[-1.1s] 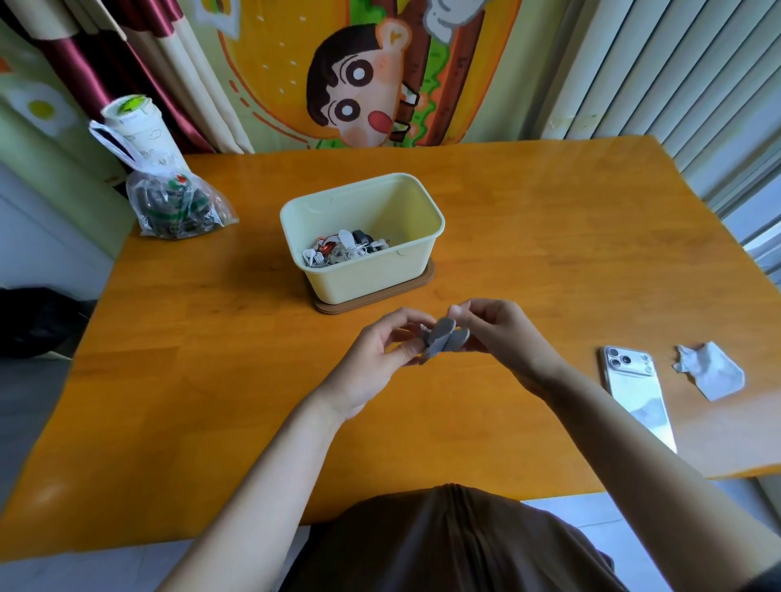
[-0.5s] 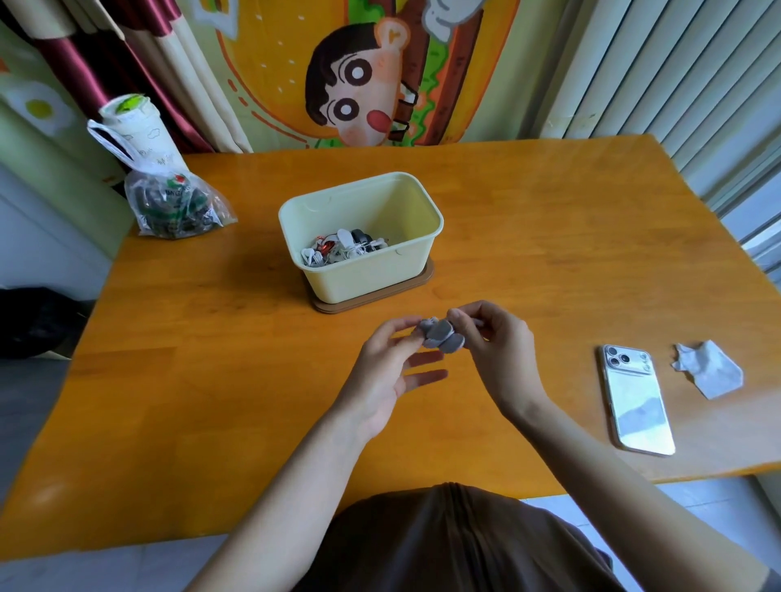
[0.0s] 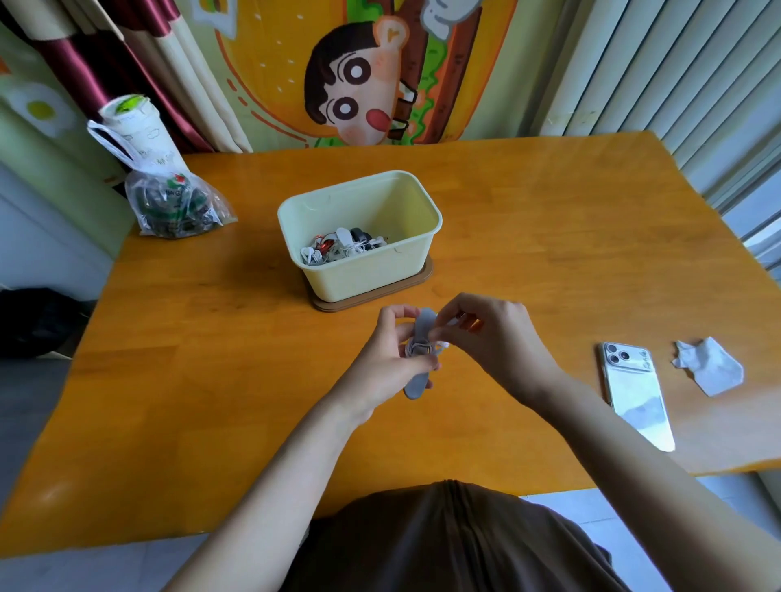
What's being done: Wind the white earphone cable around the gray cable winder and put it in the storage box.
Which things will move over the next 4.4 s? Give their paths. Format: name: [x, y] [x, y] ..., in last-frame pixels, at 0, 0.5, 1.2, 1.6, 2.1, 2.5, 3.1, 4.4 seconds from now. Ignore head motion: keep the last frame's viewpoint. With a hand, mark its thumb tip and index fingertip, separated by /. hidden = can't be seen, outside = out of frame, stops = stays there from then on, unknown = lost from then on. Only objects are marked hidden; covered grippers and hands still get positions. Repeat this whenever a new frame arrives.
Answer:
gray cable winder with white earphones: [421, 350] [435, 372] [434, 332] [436, 333] [431, 327] [417, 327] [410, 330] [325, 252]
left hand: [440, 355]/[425, 315] [456, 379]/[448, 343] [433, 333]/[427, 315] [431, 331]/[433, 313] [423, 324]/[425, 308] [415, 323]/[416, 317] [409, 321]/[410, 320] [316, 271]/[316, 269]
right hand: [431, 332]/[438, 331] [428, 351]/[441, 337] [438, 317]/[464, 319] [438, 303]/[453, 313] [446, 306]/[445, 321] [446, 322]/[437, 298] [418, 350]/[427, 326] [337, 256]/[349, 257]

